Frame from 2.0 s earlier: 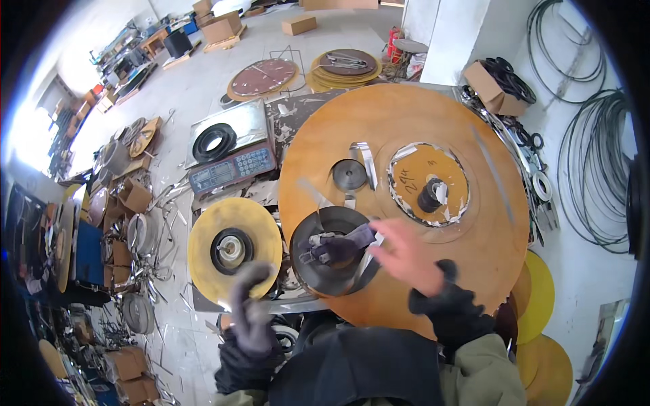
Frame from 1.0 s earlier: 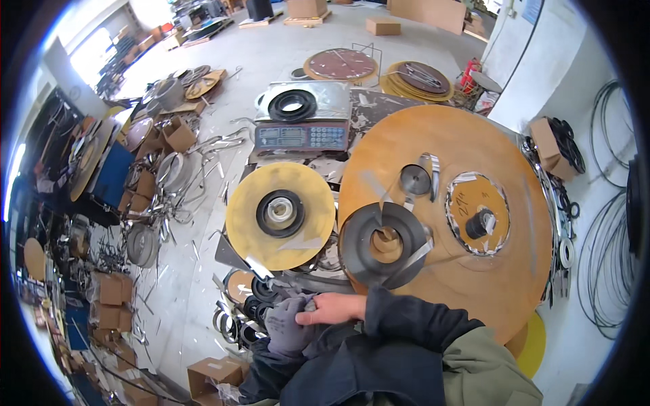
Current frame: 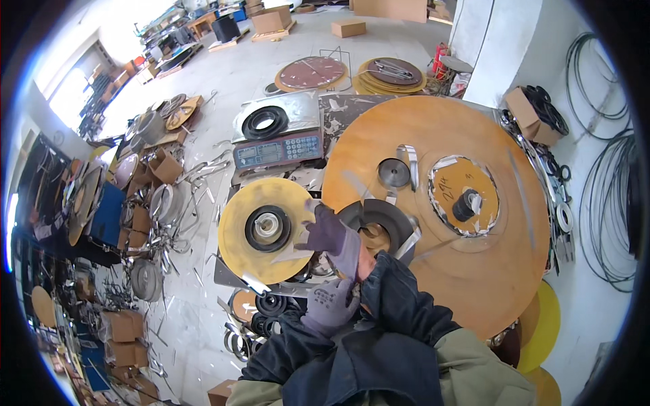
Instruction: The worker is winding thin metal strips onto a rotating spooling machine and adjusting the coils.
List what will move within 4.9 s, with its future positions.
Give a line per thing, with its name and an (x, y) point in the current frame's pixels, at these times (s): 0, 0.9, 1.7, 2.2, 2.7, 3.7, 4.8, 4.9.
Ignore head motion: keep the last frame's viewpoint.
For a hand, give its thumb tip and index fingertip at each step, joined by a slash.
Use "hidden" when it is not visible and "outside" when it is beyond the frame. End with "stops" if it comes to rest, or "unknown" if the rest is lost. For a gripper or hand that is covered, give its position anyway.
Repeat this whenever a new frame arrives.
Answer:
small solid metal strip coil: (393, 173) (393, 173) (393, 173) (393, 173) (393, 173) (382, 175) (295, 111) (295, 113)
black nested rings: (265, 123) (265, 123) (265, 123) (265, 123) (265, 123) (265, 123) (256, 129) (256, 133)
left hand: (358, 292)/(350, 287) (310, 258)/(301, 247) (383, 283)/(375, 278) (375, 268)/(367, 268) (375, 262)/(362, 265) (287, 216)/(287, 218) (263, 153)/(258, 136) (263, 157)/(260, 140)
right hand: (315, 217)/(302, 210) (324, 243)/(317, 222) (355, 209)/(343, 201) (355, 196)/(342, 189) (344, 201)/(340, 188) (388, 193)/(380, 156) (297, 125)/(297, 103) (295, 126)/(296, 104)

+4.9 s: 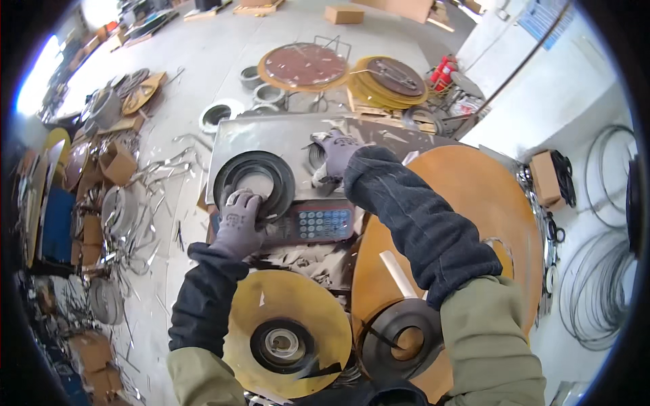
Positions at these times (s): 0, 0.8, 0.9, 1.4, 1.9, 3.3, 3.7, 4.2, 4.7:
black nested rings: (254, 186) (209, 266) (227, 266) (235, 264) stops
large dark metal strip coil: (403, 341) (403, 341) (403, 341) (403, 341) (395, 343) (423, 340) (426, 339) (416, 337) (432, 341)
left hand: (266, 228)/(261, 198) (203, 300)/(209, 283) (212, 301)/(220, 285) (293, 363)/(295, 348) (363, 367)/(346, 355) (419, 365)/(404, 357) (414, 362)/(398, 354) (417, 358)/(397, 342) (429, 359)/(413, 347)
right hand: (319, 182)/(319, 137) (362, 201)/(372, 168) (384, 220)/(392, 188) (439, 336)/(445, 320) (394, 372)/(404, 348) (422, 343)/(417, 341) (424, 341)/(416, 335) (407, 341)/(399, 327) (435, 341)/(427, 334)

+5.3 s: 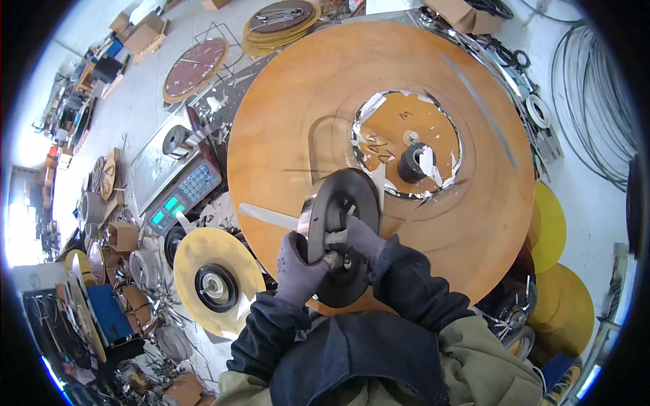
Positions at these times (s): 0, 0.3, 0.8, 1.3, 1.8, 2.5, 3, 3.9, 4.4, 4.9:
large dark metal strip coil: (341, 238) (339, 240) (332, 242) (313, 250) (317, 242) (308, 236) (298, 252) (300, 237) (159, 168) (163, 162)
medium dark metal strip coil: hidden (353, 219) (393, 230) (220, 147) (120, 171) (142, 193) (147, 191) (136, 184) stops
left hand: (332, 256)/(305, 242) (323, 255)/(297, 238) (303, 253)/(295, 242) (285, 264)/(281, 254) (294, 259)/(289, 249) (292, 256)/(290, 245) (286, 259)/(281, 247) (267, 251)/(259, 240) (141, 185)/(144, 181) (142, 182)/(142, 192)
right hand: (322, 237)/(314, 226) (346, 245)/(359, 231) (399, 229)/(394, 213) (224, 157)/(223, 143) (138, 178)/(138, 164) (134, 195)/(135, 176) (140, 195)/(137, 179) (319, 222)/(337, 193) (169, 151)/(185, 125) (166, 148)/(187, 118)

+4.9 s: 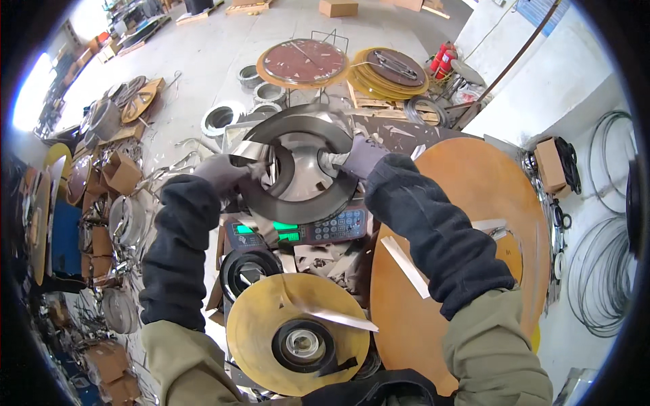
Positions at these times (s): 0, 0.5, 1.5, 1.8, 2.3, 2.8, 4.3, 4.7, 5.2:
small shiny metal strip coil: hidden hidden hidden hidden hidden hidden (280, 398) (285, 404) outside
left hand: (255, 171)/(235, 178) (192, 294)/(196, 290) (307, 225)/(279, 216) (334, 250)/(309, 244) (276, 396)/(271, 386) outside/(341, 402) (290, 402)/(280, 405) outside outside
right hand: (326, 160)/(356, 140) (428, 258)/(430, 238) (371, 321)/(369, 304) (373, 318)/(371, 301) (387, 365)/(383, 350) (361, 387)/(355, 371) outside/(284, 402) (287, 403)/(285, 400) outside/(296, 405)

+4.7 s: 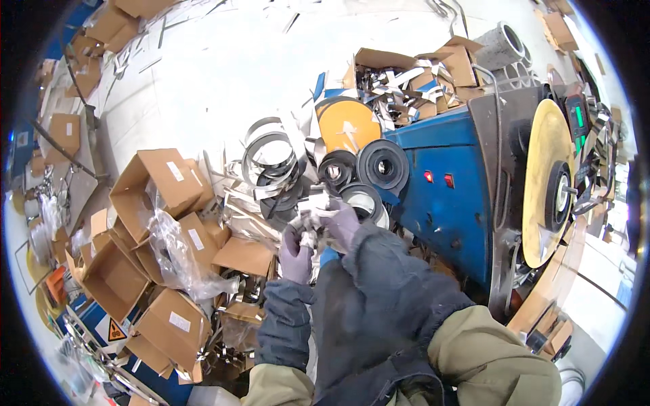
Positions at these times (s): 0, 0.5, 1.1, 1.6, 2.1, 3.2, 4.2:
small shiny metal strip coil: (317, 211) (374, 237) (463, 315) (556, 324) (618, 178) (613, 173) (613, 173)
left hand: (305, 236)/(296, 219) (367, 256)/(352, 226) (433, 342)/(438, 291) (401, 320)/(397, 304) (387, 242)/(381, 217) (419, 269)/(410, 246) (454, 294)/(450, 273)
right hand: (312, 213)/(310, 206) (382, 256)/(370, 232) (470, 331)/(459, 310) (540, 349)/(539, 322) (609, 187)/(610, 185) (617, 219)/(618, 204) unknown

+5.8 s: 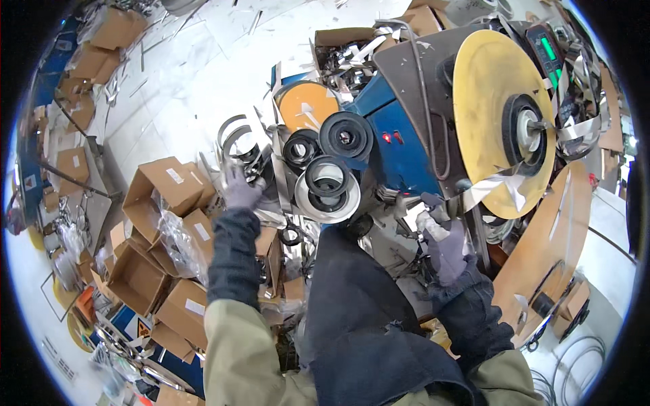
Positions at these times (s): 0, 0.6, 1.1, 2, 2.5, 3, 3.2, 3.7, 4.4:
thin metal strip loop: (242, 145) (245, 140) (184, 185) (499, 315) hidden (591, 86) stops
left hand: (259, 181)/(237, 162) (246, 157)/(237, 153) (161, 190)/(170, 184) (513, 349)/(504, 243) unknown
right hand: (425, 221)/(424, 205) (422, 214)/(423, 196) (436, 193)/(420, 185) (539, 316)/(535, 294) (552, 298)/(546, 282) unknown

